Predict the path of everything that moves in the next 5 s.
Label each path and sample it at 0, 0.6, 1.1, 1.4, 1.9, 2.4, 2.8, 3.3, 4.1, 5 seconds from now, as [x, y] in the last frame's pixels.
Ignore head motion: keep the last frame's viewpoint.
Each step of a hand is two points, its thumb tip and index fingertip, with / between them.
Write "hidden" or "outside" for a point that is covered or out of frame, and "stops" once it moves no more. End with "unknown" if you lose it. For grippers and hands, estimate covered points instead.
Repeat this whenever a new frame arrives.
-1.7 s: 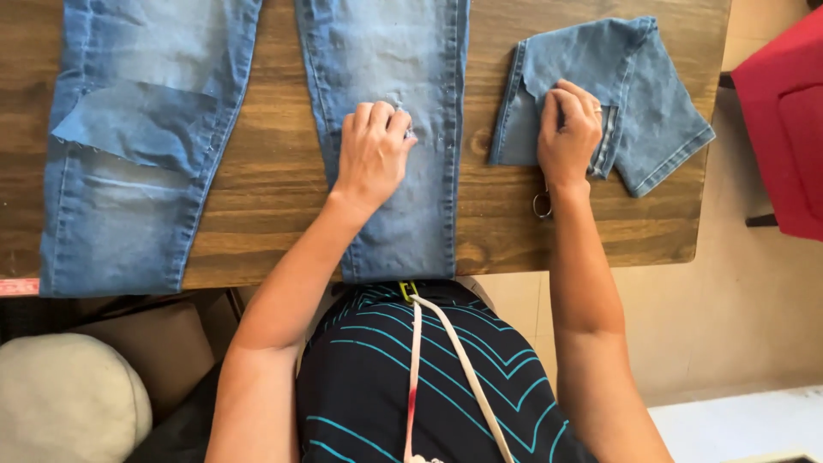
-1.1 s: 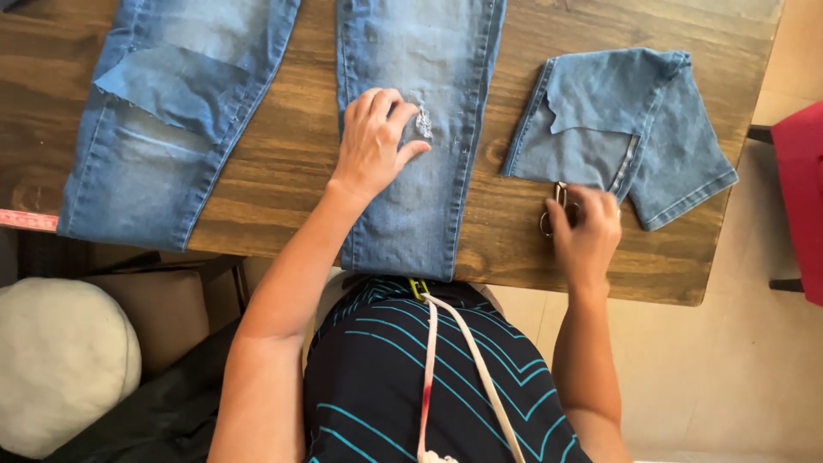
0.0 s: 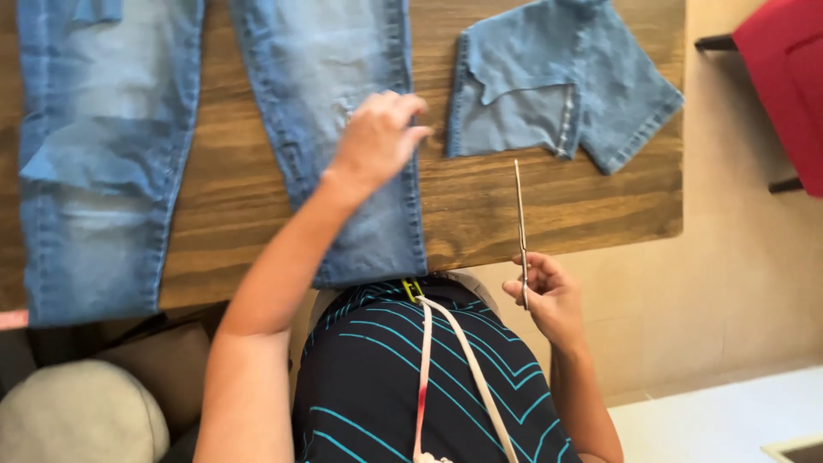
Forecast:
metal scissors: [522, 238] [659, 204] [712, 89] [728, 158] [666, 164] [602, 177] [556, 186] [549, 218] [564, 187] outside
cut-off denim pant leg: [559, 84] [559, 84] [567, 93] [570, 136] [548, 124] [548, 124] [548, 124] [548, 124] [553, 107] outside
left hand: [426, 131]/[421, 109] [479, 77]/[469, 11] [464, 114]/[483, 82] [471, 188]/[482, 150] [394, 132]/[385, 110] [345, 134]/[341, 133] [398, 122]/[386, 118] [478, 160]/[477, 146] [482, 150]/[480, 140] outside
right hand: [510, 283]/[518, 262] [578, 211]/[601, 222] [602, 128]/[634, 130] [624, 185]/[656, 180] [599, 191]/[629, 190] [552, 203]/[573, 202] [523, 220]/[534, 220] [532, 249]/[529, 246] [561, 206]/[543, 218] outside

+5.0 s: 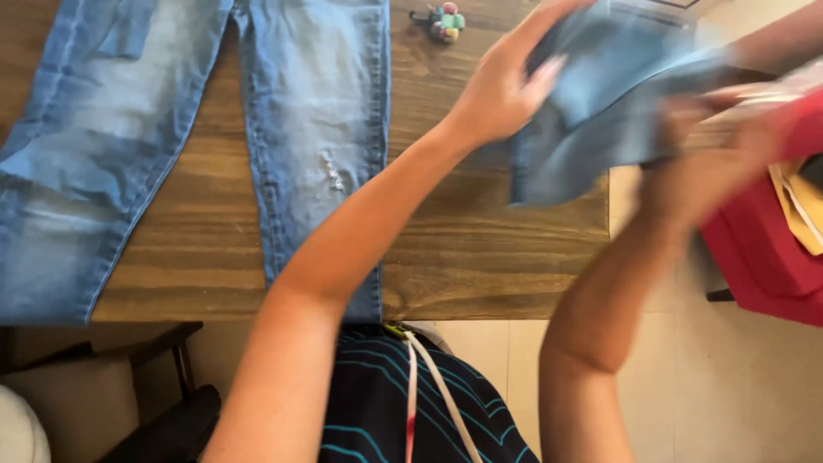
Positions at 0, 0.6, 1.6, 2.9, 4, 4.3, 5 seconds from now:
metal scissors: [733, 113] [556, 280] [516, 293] [531, 278] [526, 284] [523, 292] [529, 277]
cut-off denim pant leg: [617, 90] [475, 196] [482, 210] [487, 200] [474, 198] [474, 208] [481, 201]
left hand: [546, 73]/[575, 22] [427, 239]/[430, 194] [444, 263]/[449, 252] [498, 230]/[498, 240] [496, 238]/[496, 246] [508, 257]/[502, 255] [510, 261]/[507, 261]
right hand: [663, 111]/[699, 107] [521, 298]/[532, 299] [512, 312]/[491, 313] [539, 305]/[500, 298] [549, 315]/[507, 313] [541, 322]/[500, 316] [542, 298]/[502, 301]

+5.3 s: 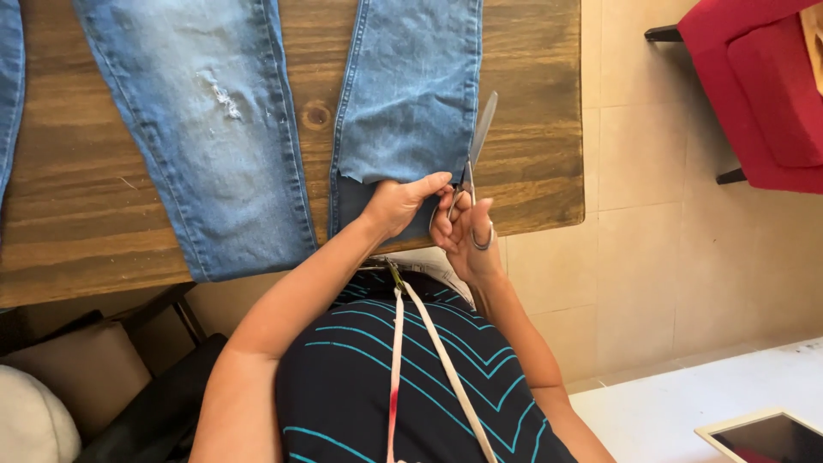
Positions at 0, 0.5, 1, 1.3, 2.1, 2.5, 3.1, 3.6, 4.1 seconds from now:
metal scissors: [469, 170] [471, 176] [471, 178] [472, 184] [472, 223] [475, 229] [476, 201] [479, 186] [477, 185]
cut-off denim pant leg: [409, 103] [418, 102] [418, 103] [421, 104] [421, 107] [423, 107] [429, 105] stops
left hand: [454, 177]/[452, 182] [458, 180]/[455, 185] [452, 178]/[448, 183] [450, 184]/[447, 189] [450, 182]/[454, 186] [451, 186]/[456, 191] [450, 187]/[455, 192] [453, 192]/[458, 199] [454, 193]/[460, 200]
right hand: [491, 196]/[443, 201] [478, 203]/[445, 208] [467, 206]/[450, 213] [460, 209]/[447, 216] [453, 257]/[447, 252] [480, 257]/[454, 261] [478, 230]/[451, 232] [506, 219]/[451, 212] [484, 214]/[453, 217]

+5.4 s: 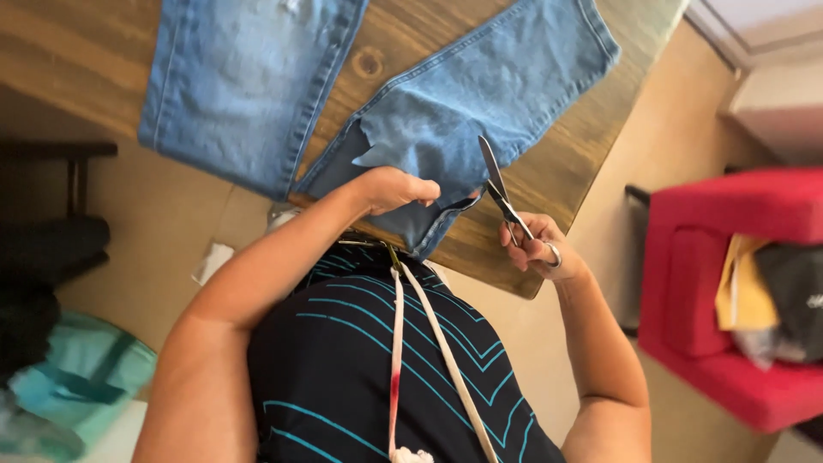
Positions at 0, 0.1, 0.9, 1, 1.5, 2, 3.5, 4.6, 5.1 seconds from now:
metal scissors: [505, 206] [504, 204] [506, 199] [505, 201] [499, 194] [498, 191] [373, 253] [388, 227] [382, 229]
cut-off denim pant leg: [463, 113] [462, 111] [462, 118] [461, 119] [461, 118] [461, 120] [448, 134] [455, 136] [461, 138]
left hand: [436, 198]/[425, 205] [436, 197]/[425, 204] [436, 200]/[423, 206] [435, 200]/[422, 205] [439, 198]/[426, 207] [439, 200]/[427, 206] [410, 170]/[398, 174] [405, 186]/[386, 179] [404, 193]/[401, 200]
right hand: [537, 247]/[503, 241] [534, 246]/[504, 240] [543, 241]/[509, 236] [534, 244]/[511, 239] [542, 234]/[500, 231] [526, 234]/[503, 228] [349, 287]/[338, 269] [357, 230]/[347, 231] [343, 231]/[338, 236]

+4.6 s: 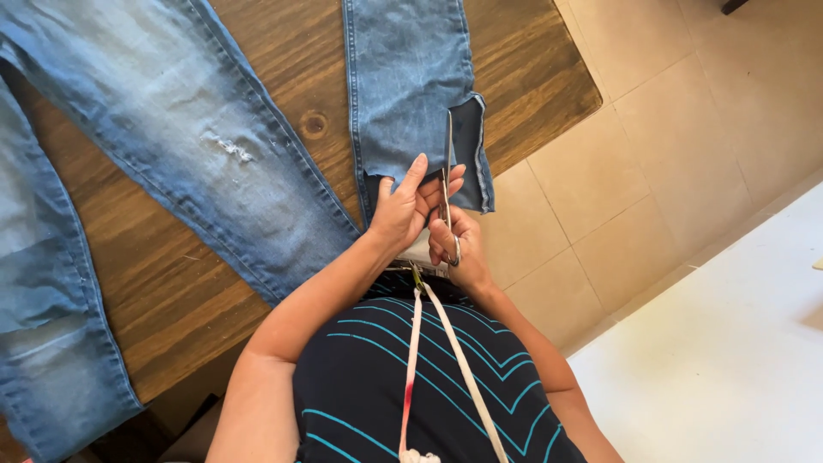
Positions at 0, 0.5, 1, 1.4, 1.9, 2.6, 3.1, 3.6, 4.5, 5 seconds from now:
metal scissors: [447, 193] [446, 199] [451, 191] [448, 194] [450, 178] [451, 162] [450, 167] [452, 183] [454, 162] [452, 162]
left hand: [425, 159]/[410, 169] [430, 164]/[433, 171] [429, 159]/[444, 163] [428, 159]/[443, 164] [430, 165]/[445, 171] [432, 163]/[440, 201] [430, 169]/[452, 168] [427, 167]/[444, 162] [433, 169]/[453, 194] [423, 168]/[438, 181]
right hand: [434, 218]/[429, 226] [427, 229]/[429, 235] [452, 211]/[431, 217] [437, 219]/[430, 228] [442, 197]/[433, 213] [449, 180]/[435, 200] [439, 191]/[431, 205] [444, 205]/[436, 218] [441, 184]/[437, 199] [448, 193]/[444, 206]

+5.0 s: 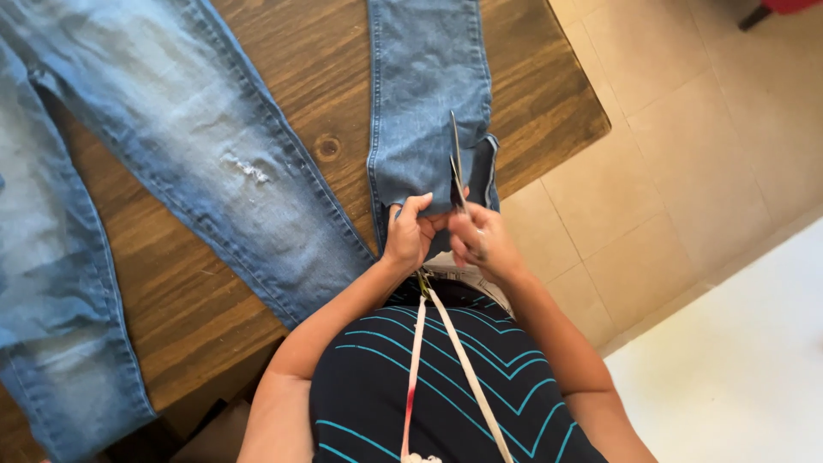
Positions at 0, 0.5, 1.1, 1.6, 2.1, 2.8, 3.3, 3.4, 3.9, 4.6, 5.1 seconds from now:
metal scissors: [459, 186] [544, 173] [496, 166] [483, 172] [484, 169] [472, 168] [466, 170] [471, 169] [455, 147] [444, 102] [386, 119]
cut-off denim pant leg: [430, 113] [430, 106] [430, 108] [429, 111] [428, 107] [419, 111] [416, 111] [416, 109] [417, 112] [425, 65] [425, 65]
small denim patch: hidden hidden hidden hidden hidden hidden hidden hidden [464, 217] [253, 162] [235, 175]
left hand: [430, 192]/[444, 205] [482, 180]/[463, 191] [456, 172]/[445, 176] [448, 177]/[441, 178] [453, 180]/[419, 184] [442, 182]/[429, 193] [453, 192]/[416, 191] [454, 187]/[420, 190] [479, 203]/[474, 196] [240, 162]/[229, 172] [231, 172]/[208, 185]
right hand: [454, 216]/[451, 228] [584, 199]/[571, 204] [539, 184]/[521, 186] [519, 196]/[510, 188] [532, 182]/[517, 183] [522, 160]/[501, 171] [518, 173]/[505, 169] [521, 174]/[506, 170] [492, 168]/[487, 158] [486, 122]/[470, 93] [373, 158]/[359, 139]

